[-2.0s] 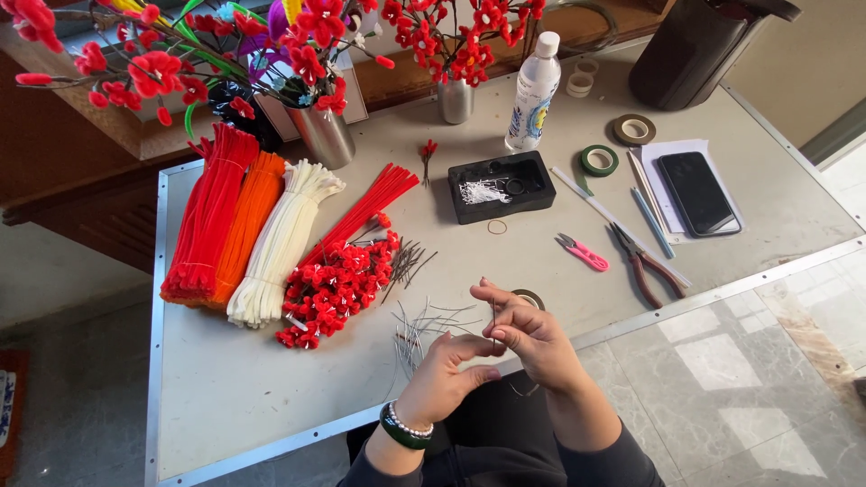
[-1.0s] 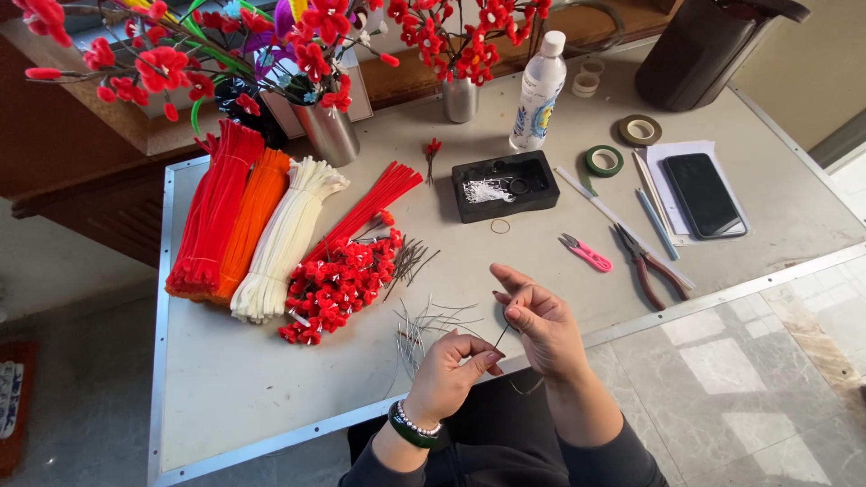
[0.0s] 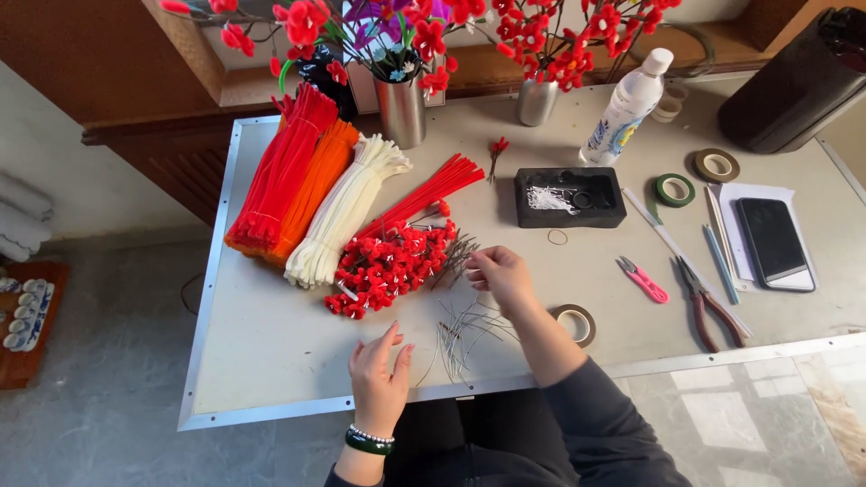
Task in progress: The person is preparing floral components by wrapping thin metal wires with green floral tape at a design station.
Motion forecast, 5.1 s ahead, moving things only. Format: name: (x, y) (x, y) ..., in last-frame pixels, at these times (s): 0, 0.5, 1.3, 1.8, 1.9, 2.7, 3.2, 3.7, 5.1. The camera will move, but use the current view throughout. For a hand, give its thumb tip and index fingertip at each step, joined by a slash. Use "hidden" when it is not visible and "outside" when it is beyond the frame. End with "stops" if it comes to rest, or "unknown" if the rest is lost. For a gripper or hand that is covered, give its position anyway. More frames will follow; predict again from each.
thin wire stem: hidden hidden hidden hidden hidden hidden hidden (489, 327) (521, 333)
left hand: (408, 349)/(398, 328) (419, 367)/(417, 366) (459, 362)/(460, 351) (539, 404)/(537, 387) (522, 387)/(520, 389) (460, 349)/(447, 342) (449, 332)/(447, 332) (467, 325)/(476, 322) (525, 336)/(521, 332)
right hand: (474, 253)/(474, 261) (603, 330)/(591, 323) (564, 417)/(553, 399) (551, 414)/(538, 375) (544, 410)/(533, 368) (533, 349)/(526, 345) (530, 356)/(526, 353) (505, 342)/(507, 341) (527, 332)/(528, 344)

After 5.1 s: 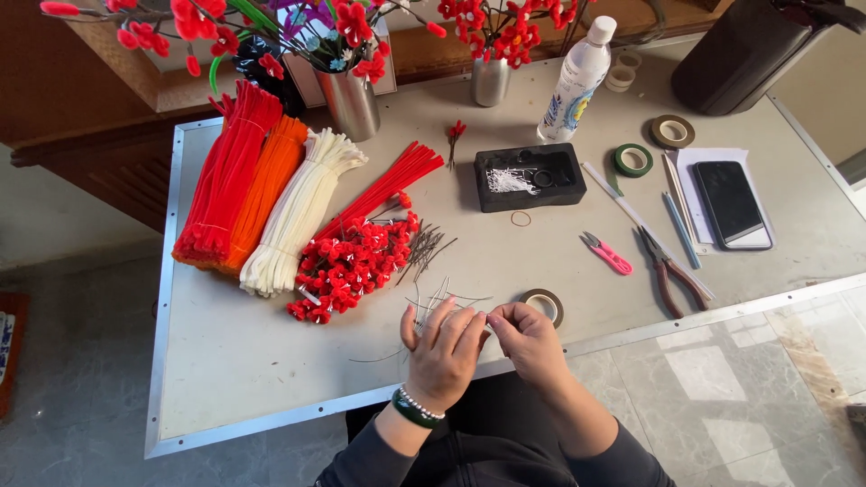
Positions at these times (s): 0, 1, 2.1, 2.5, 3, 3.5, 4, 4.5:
thin wire stem: (484, 319) (487, 323) (484, 326) (483, 323) (497, 338) (514, 341) (531, 322) (524, 307)
left hand: (485, 322)/(482, 319) (496, 322)/(487, 314) (474, 314)/(480, 331) (494, 336)/(493, 349) (511, 338)/(512, 343) (468, 298)/(486, 291) (522, 308)/(524, 284) (532, 311)/(531, 303)
right hand: (492, 317)/(494, 328) (495, 321)/(496, 327) (491, 330)/(493, 329) (500, 329)/(498, 327) (508, 326)/(520, 332) (539, 309)/(543, 316) (563, 284)/(563, 302) (538, 287)/(539, 311)

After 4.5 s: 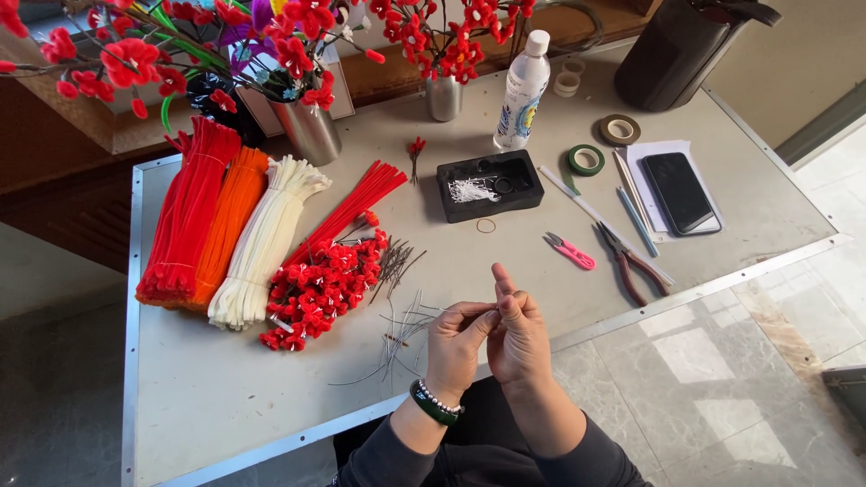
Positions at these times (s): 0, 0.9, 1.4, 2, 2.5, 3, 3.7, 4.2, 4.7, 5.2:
brown floral tape roll: hidden hidden (508, 329) (509, 332) (509, 330) (512, 338) (513, 346) stops
thin wire stem: (492, 311) (497, 324) (504, 318) (505, 321) (506, 322) (505, 329) (497, 325) (495, 318) (491, 313) (486, 306)
left hand: (500, 314)/(498, 307) (499, 334)/(494, 319) (485, 326)/(487, 331) (490, 333)/(492, 335) (487, 333)/(487, 336) (510, 357)/(503, 345) (494, 340)/(492, 344) (489, 338)/(486, 343) (485, 337)/(481, 341) (484, 334)/(479, 338)
right hand: (504, 291)/(508, 313) (516, 307)/(514, 319) (547, 305)/(505, 290) (540, 309)/(504, 295) (548, 321)/(511, 307) (522, 315)/(507, 315) (518, 315)/(501, 291) (497, 313)/(517, 305) (486, 320)/(496, 317) (486, 325)/(473, 292)

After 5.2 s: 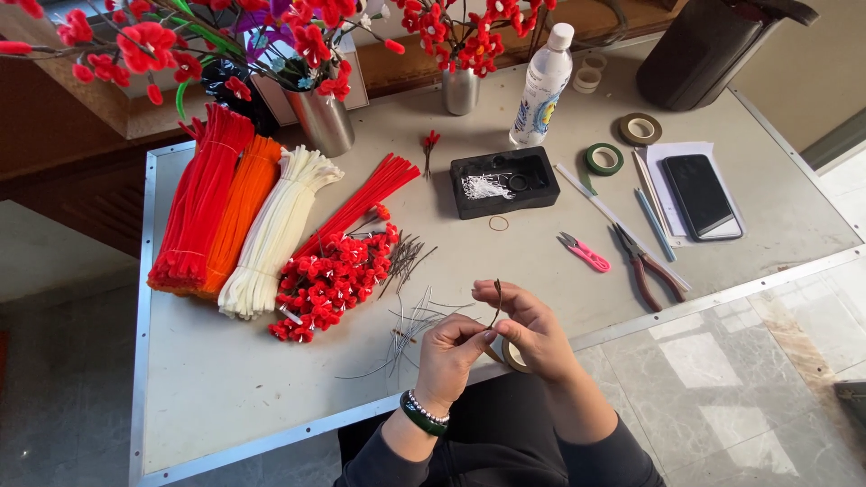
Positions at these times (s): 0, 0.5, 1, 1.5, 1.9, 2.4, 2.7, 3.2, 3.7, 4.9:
left hand: (495, 332)/(490, 337) (494, 334)/(490, 338) (494, 333)/(489, 340) (498, 335)/(493, 340) (496, 336)/(491, 347) (495, 338)/(488, 350) (493, 337)/(484, 349) (489, 341)/(479, 353) (486, 342)/(476, 353) (488, 335)/(496, 338)
right hand: (498, 323)/(485, 290) (514, 319)/(498, 289) (521, 321)/(504, 296) (524, 298)/(508, 297) (532, 299)/(506, 280) (555, 297)/(526, 285) (511, 286)/(499, 292) (545, 273)/(523, 284) (504, 292)/(519, 303) (484, 319)/(482, 318)

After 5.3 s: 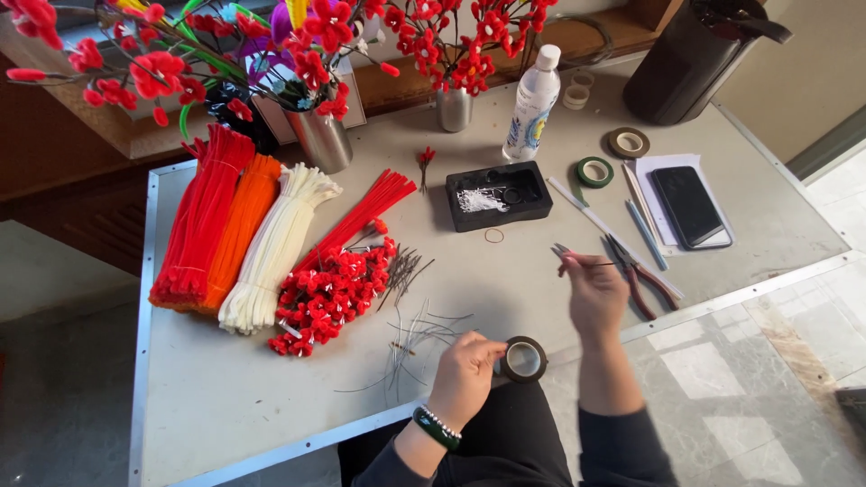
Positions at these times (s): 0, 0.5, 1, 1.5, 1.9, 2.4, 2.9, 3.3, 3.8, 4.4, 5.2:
brown floral tape roll: (522, 358) (532, 355) (525, 305) (450, 332) stops
thin wire stem: (595, 265) (562, 284) (529, 302) (497, 320) (506, 331) (508, 333) (493, 322) (467, 320) (479, 318) (475, 317) (465, 352)
bunch of bare metal wires: (410, 344) (410, 344) (427, 338) (384, 347) (356, 353) stops
left hand: (494, 351)/(507, 347) (427, 308)/(437, 278) (463, 362)/(452, 317) (420, 387)/(404, 321) (470, 351)/(460, 333) (467, 351)/(471, 340) (456, 344)/(461, 333) (462, 345)/(464, 344) (461, 346)/(462, 352) (465, 350)/(466, 356) (476, 364)/(474, 363)
right hand: (568, 259)/(569, 258) (536, 360)/(536, 359) (522, 324)/(524, 323) (462, 333)/(462, 337) (468, 341)/(466, 339) (480, 339)/(475, 333) (470, 341)/(457, 334) (474, 335)/(469, 321) (462, 334)/(469, 335) (483, 322)/(478, 309) (471, 341)/(452, 330)

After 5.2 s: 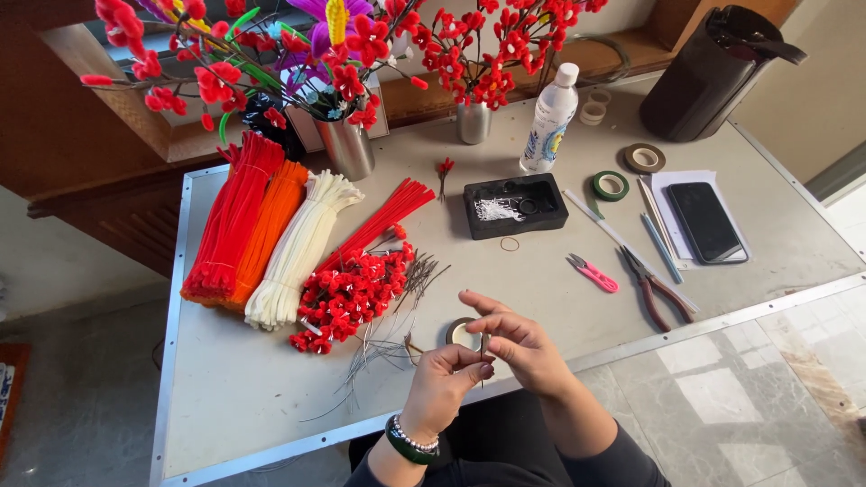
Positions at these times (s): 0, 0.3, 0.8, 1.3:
left hand: (492, 367)/(490, 366) (494, 368)/(490, 365) (507, 377)/(486, 364) (502, 386)/(500, 385)
right hand: (488, 342)/(469, 332) (488, 333)/(482, 337) (487, 331)/(492, 340) (488, 335)/(490, 344)

